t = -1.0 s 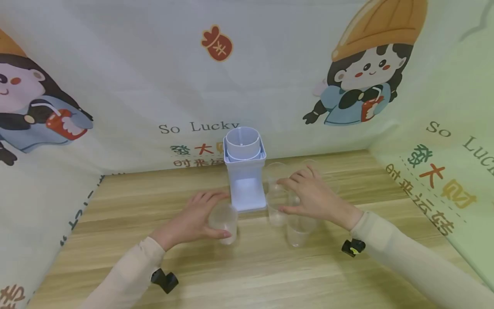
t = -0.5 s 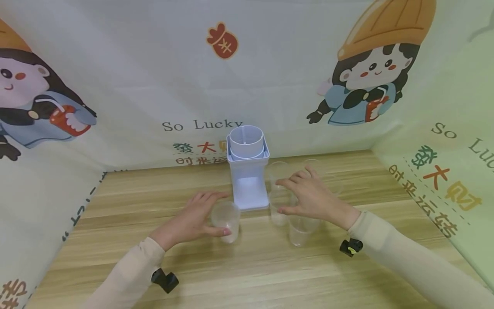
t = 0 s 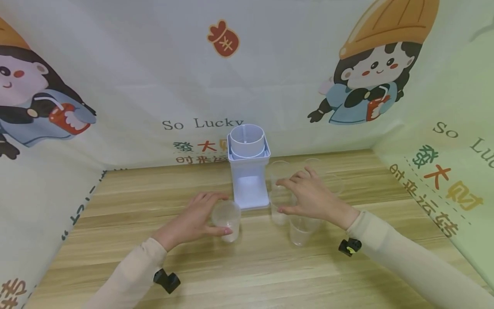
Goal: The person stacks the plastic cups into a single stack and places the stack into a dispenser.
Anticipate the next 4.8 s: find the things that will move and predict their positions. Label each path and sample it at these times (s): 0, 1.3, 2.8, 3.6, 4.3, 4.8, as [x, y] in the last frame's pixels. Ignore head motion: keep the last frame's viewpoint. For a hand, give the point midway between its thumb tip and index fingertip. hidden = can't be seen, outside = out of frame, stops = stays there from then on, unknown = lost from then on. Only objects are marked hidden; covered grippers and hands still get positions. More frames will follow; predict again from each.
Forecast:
clear plastic cup: [282, 203] [277, 191] [225, 202] [226, 213] [226, 217] [226, 217]
right hand: [270, 193] [262, 178] [216, 190] [217, 200] [217, 207] [219, 204]

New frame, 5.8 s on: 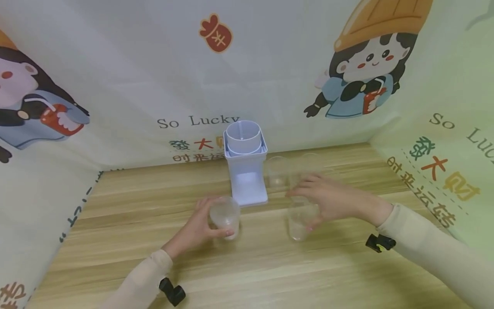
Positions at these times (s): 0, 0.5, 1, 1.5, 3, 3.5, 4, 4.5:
clear plastic cup: [302, 220] [302, 220] [297, 220] [294, 219] [281, 210] [275, 204] [265, 200] [254, 193]
right hand: [287, 207] [290, 209] [286, 208] [284, 208] [271, 195] [264, 191] [257, 189] [246, 183]

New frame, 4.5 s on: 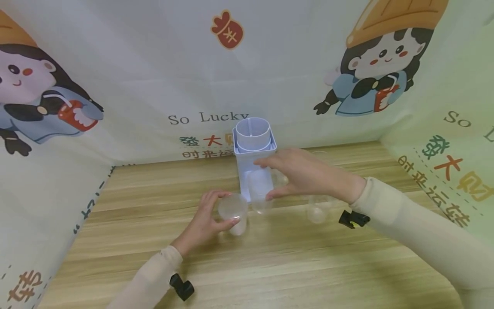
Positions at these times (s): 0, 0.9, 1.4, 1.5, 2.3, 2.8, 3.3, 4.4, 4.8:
clear plastic cup: [265, 189] [243, 184] [237, 186] [237, 186] [232, 191] [231, 196] [232, 204] [234, 210] [234, 211]
right hand: [256, 179] [235, 175] [230, 176] [230, 176] [224, 182] [223, 187] [224, 192] [224, 201] [224, 201]

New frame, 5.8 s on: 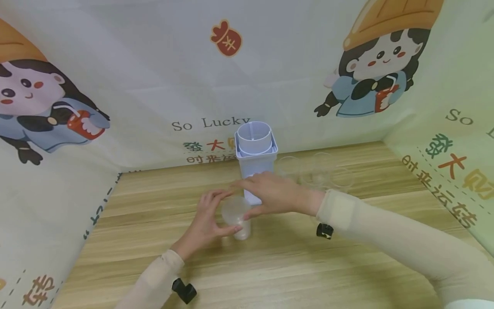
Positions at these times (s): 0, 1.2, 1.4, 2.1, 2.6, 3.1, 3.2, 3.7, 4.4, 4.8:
clear plastic cup: hidden [324, 205] [324, 205] [324, 205] [324, 205] [324, 205] [324, 205] [323, 198] [320, 194] [317, 189]
right hand: [233, 198] [291, 166] [295, 167] [306, 181] [307, 189] [307, 191] [307, 191] [308, 187] [304, 182] [299, 177]

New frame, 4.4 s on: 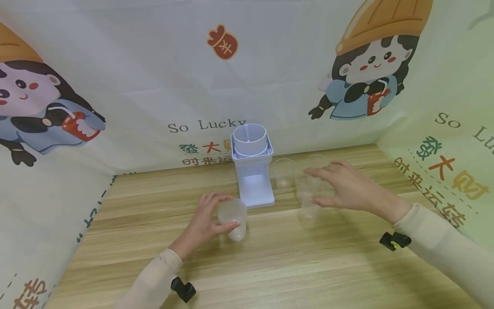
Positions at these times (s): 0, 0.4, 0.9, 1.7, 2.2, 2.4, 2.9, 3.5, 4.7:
clear plastic cup: [315, 195] [312, 190] [301, 188] [273, 192] [265, 186] [260, 183] [243, 183] [228, 188] [228, 203]
right hand: [299, 183] [294, 178] [283, 178] [257, 182] [249, 177] [244, 174] [228, 173] [217, 178] [215, 196]

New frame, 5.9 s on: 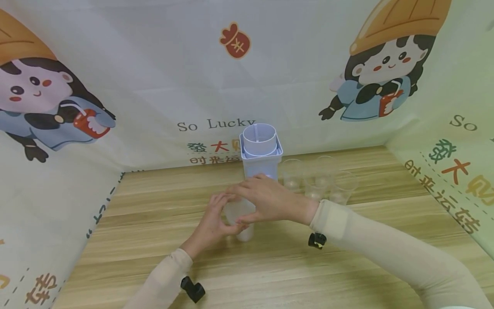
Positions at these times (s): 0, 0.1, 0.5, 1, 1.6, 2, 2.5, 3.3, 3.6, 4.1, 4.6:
right hand: [227, 203] [227, 203] [228, 205] [229, 206] [229, 205] [238, 197] [255, 191] [297, 182] [313, 178] [326, 174] [326, 174]

